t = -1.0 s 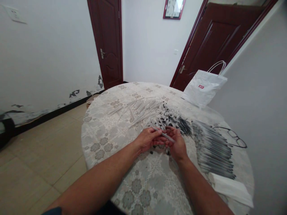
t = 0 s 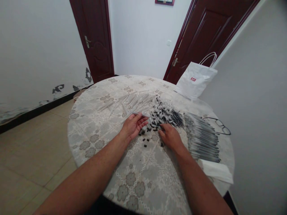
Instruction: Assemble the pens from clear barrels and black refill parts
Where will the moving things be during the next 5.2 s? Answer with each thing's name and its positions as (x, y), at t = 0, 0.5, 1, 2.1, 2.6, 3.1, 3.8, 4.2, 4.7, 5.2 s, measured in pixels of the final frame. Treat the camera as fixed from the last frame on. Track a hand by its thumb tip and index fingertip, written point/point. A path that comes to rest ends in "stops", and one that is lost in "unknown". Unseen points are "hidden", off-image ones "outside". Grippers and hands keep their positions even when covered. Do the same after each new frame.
clear pen barrel: (140, 115) (140, 116) (143, 117) (147, 119) (147, 120) stops
left hand: (142, 114)/(140, 116) (141, 114)/(139, 116) (144, 115)/(143, 117) (148, 118)/(146, 118) (149, 119)/(147, 119) (149, 119)/(148, 120) stops
right hand: (161, 130)/(160, 126) (157, 132)/(156, 130) (159, 125)/(158, 122) (157, 127)/(157, 124) (158, 126)/(157, 124) (159, 127)/(158, 125) (159, 128)/(158, 126) stops

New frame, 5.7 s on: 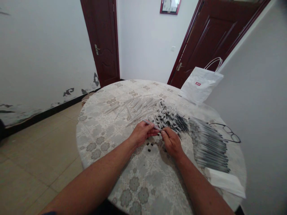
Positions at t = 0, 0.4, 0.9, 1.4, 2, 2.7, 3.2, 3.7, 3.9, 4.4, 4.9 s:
clear pen barrel: (153, 125) (153, 126) (165, 121) (162, 121) (156, 123) (155, 125) (154, 125) (154, 125) (155, 125) (182, 122) (207, 124)
left hand: (155, 124)/(153, 125) (153, 121)/(153, 126) (146, 129)/(145, 125) (141, 122)/(143, 119) (142, 116)/(141, 116) (144, 117)/(143, 117) (144, 117)/(144, 117) (146, 118)/(145, 118) (147, 118)/(146, 118) (145, 119)/(145, 118) (142, 121)/(141, 119)
right hand: (163, 132)/(162, 136) (164, 131)/(162, 134) (172, 127)/(172, 125) (171, 128)/(170, 127) (166, 131)/(166, 129) (165, 132)/(164, 130) (163, 133)/(161, 133) (165, 130)/(164, 136) (163, 131)/(161, 132) (187, 128)/(184, 128) (209, 127)/(207, 125)

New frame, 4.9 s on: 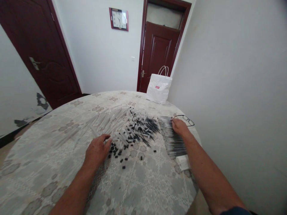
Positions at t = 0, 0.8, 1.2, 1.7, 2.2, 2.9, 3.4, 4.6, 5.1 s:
clear pen barrel: hidden hidden hidden hidden hidden (106, 139) (103, 136) (117, 137) (119, 137)
left hand: (111, 140)/(110, 137) (111, 140)/(111, 138) (110, 140)/(110, 137) (109, 143)/(109, 140) (110, 147)/(110, 143) (110, 140)/(110, 134) (108, 136)/(108, 131) (112, 135)/(113, 135) (113, 135)/(113, 137)
right hand: (172, 122)/(171, 122) (164, 120)/(166, 118) (165, 122)/(167, 118) (146, 135)/(147, 135) (133, 147)/(134, 146) (139, 142)/(139, 141) (145, 138)/(146, 137) (140, 134)/(140, 134) (137, 136)/(139, 135)

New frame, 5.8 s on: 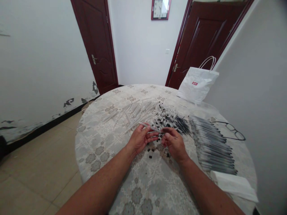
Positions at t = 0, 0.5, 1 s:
clear pen barrel: (151, 128) (159, 138) (149, 126)
left hand: (150, 126)/(149, 126) (161, 138)/(160, 136) (147, 125)/(146, 125)
right hand: (168, 133)/(165, 130) (175, 130)/(163, 130) (168, 133)/(167, 133)

